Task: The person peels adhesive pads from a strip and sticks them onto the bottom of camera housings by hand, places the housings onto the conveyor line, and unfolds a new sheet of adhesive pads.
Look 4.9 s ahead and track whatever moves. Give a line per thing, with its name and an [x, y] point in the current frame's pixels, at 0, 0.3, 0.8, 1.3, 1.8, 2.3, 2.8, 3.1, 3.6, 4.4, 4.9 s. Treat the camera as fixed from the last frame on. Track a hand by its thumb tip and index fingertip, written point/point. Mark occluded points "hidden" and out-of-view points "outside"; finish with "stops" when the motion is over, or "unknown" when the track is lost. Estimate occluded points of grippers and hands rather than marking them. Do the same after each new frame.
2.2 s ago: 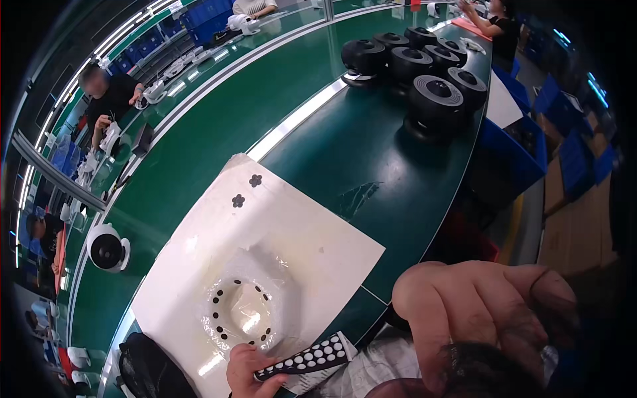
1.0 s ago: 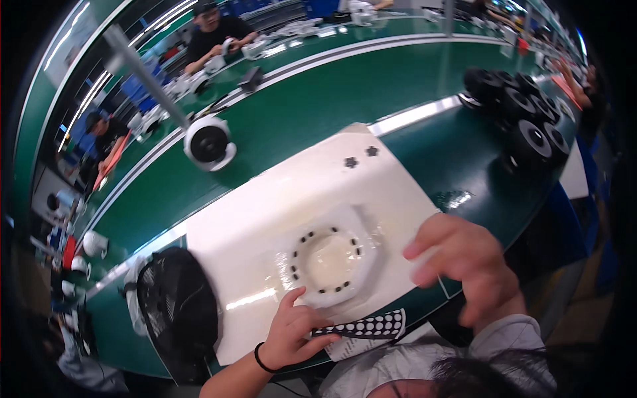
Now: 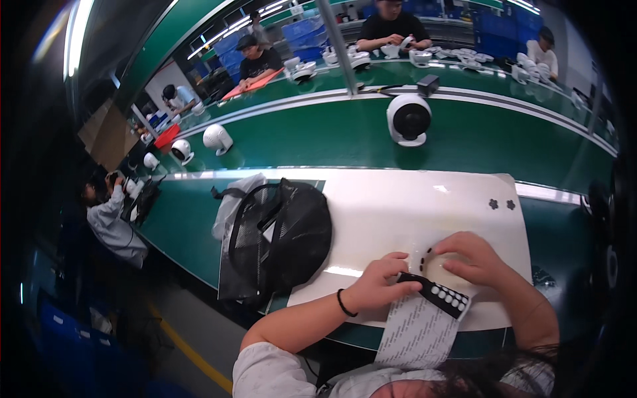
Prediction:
black adhesive pad sheet with white backing: [423, 316] [414, 307] [418, 308] [417, 307] [399, 321] [403, 319] [408, 316] [412, 313] stops
left hand: [416, 287]/[408, 283] [397, 260]/[394, 257] [403, 278]/[395, 260] [398, 279]/[395, 258] [358, 290]/[366, 270] [359, 264]/[355, 250] [342, 270]/[339, 253] [396, 287]/[393, 266] [394, 294]/[396, 276] [400, 296]/[401, 279] [403, 293]/[403, 276]
right hand: [447, 269]/[442, 253] [434, 286]/[427, 260] [433, 288]/[432, 263] [431, 283]/[430, 259] [395, 266]/[394, 250] [407, 257]/[410, 245] [392, 257]/[391, 244] [418, 289]/[418, 267] [413, 295]/[414, 275] [416, 299]/[417, 278] unknown

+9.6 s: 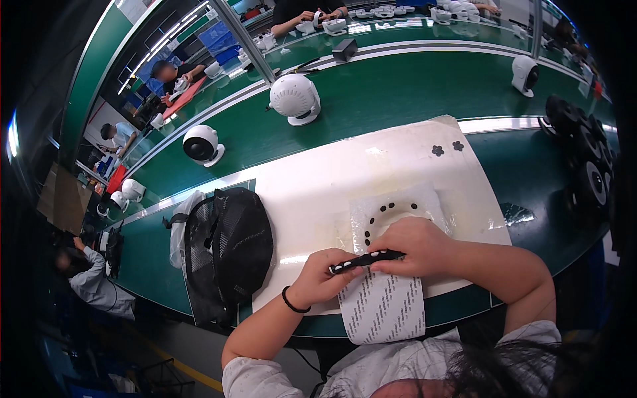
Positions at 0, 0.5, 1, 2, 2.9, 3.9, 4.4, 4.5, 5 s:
black adhesive pad sheet with white backing: [381, 295] [381, 294] [380, 294] [380, 293] [380, 287] [374, 297] [375, 307] [373, 310] [366, 313]
white round camera housing: [295, 99] [295, 99] [295, 99] [295, 99] [295, 99] [384, 142] [377, 238] [377, 242] [364, 235]
left hand: [359, 272]/[360, 264] [358, 272]/[359, 264] [358, 271]/[359, 263] [359, 271]/[360, 263] [362, 271]/[365, 262] [358, 277]/[363, 268] [358, 290]/[359, 281] [359, 291]/[359, 281] [352, 299]/[352, 289]

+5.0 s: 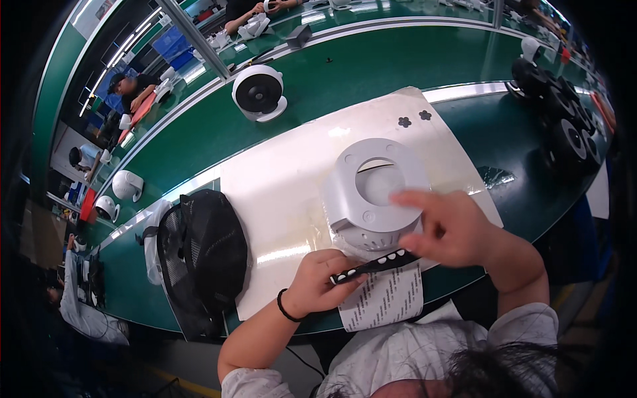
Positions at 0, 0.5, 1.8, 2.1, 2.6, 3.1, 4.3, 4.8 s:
black adhesive pad sheet with white backing: [380, 289] [379, 299] [373, 306] [374, 314] [367, 284] [381, 291] stops
left hand: [361, 277]/[360, 266] [360, 281]/[362, 271] [359, 289]/[364, 278] [358, 290]/[361, 276] [361, 282]/[365, 272] stops
right hand: [407, 245]/[393, 201] [385, 281]/[367, 277] [379, 286]/[373, 286] [370, 302]/[354, 303] [383, 328]/[358, 343] [403, 144]/[371, 82] [367, 149]/[341, 123] [383, 173]/[358, 155]

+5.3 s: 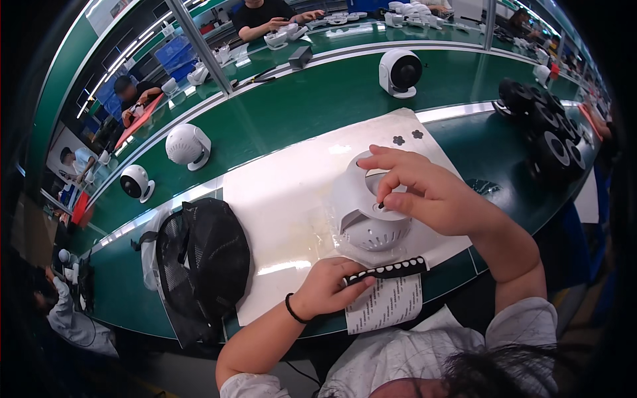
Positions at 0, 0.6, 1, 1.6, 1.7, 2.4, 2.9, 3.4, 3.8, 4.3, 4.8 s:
black adhesive pad sheet with white backing: [383, 293] [385, 294] [380, 312] [384, 294] [384, 294] [382, 296] [379, 299] [372, 300] [367, 301] [358, 306] [357, 305]
white round camera housing: [375, 205] [375, 205] [375, 205] [375, 205] [375, 205] [375, 205] [375, 205] [354, 106] [384, 77] [400, 77] [400, 77]
white round camera housing: [188, 146] [188, 146] [188, 146] [188, 146] [188, 146] [188, 146] [188, 146] [188, 146] [188, 146] [253, 101] [286, 116]
left hand: [370, 283]/[364, 277] [371, 283]/[367, 276] [360, 285]/[368, 274] [369, 283]/[366, 276] [369, 283]/[365, 277] [366, 285]/[364, 278] [364, 289]/[363, 280] [358, 294]/[352, 290] [351, 296]/[353, 289] [345, 300]/[340, 297] [344, 295]/[342, 291]
right hand: [392, 204]/[385, 202] [391, 233]/[383, 211] [369, 283]/[364, 282] [416, 210]/[416, 208] [419, 201]/[417, 201] [417, 206]/[415, 200] [424, 172]/[421, 145] [367, 103]/[375, 106] [377, 118]/[384, 118] [275, 143]/[280, 127] [300, 111]/[307, 109]

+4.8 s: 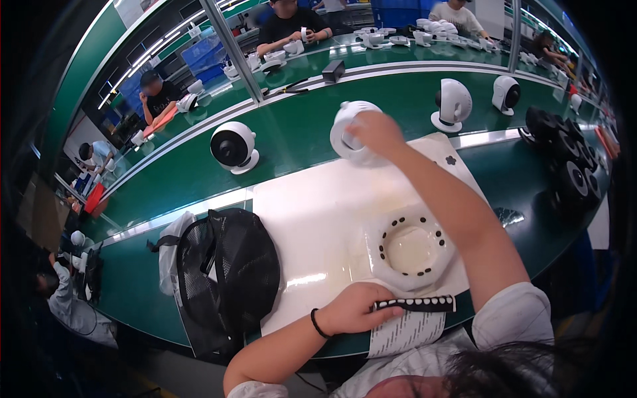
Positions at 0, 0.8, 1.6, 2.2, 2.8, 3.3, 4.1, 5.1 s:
white round camera housing: [358, 131] [421, 238] [411, 235] stops
left hand: [398, 313]/[393, 309] [397, 316]/[394, 303] [394, 319]/[391, 306] [386, 313]/[386, 297] [395, 314]/[395, 294] [389, 308]/[387, 298] [390, 304]/[388, 295] [395, 304]/[393, 294]
right hand: [350, 129]/[356, 127] [454, 212]/[434, 209] [405, 311]/[397, 301] [421, 312]/[412, 290] [415, 314]/[412, 294] [426, 303]/[420, 283] [436, 301]/[434, 295] [432, 295]/[427, 284]

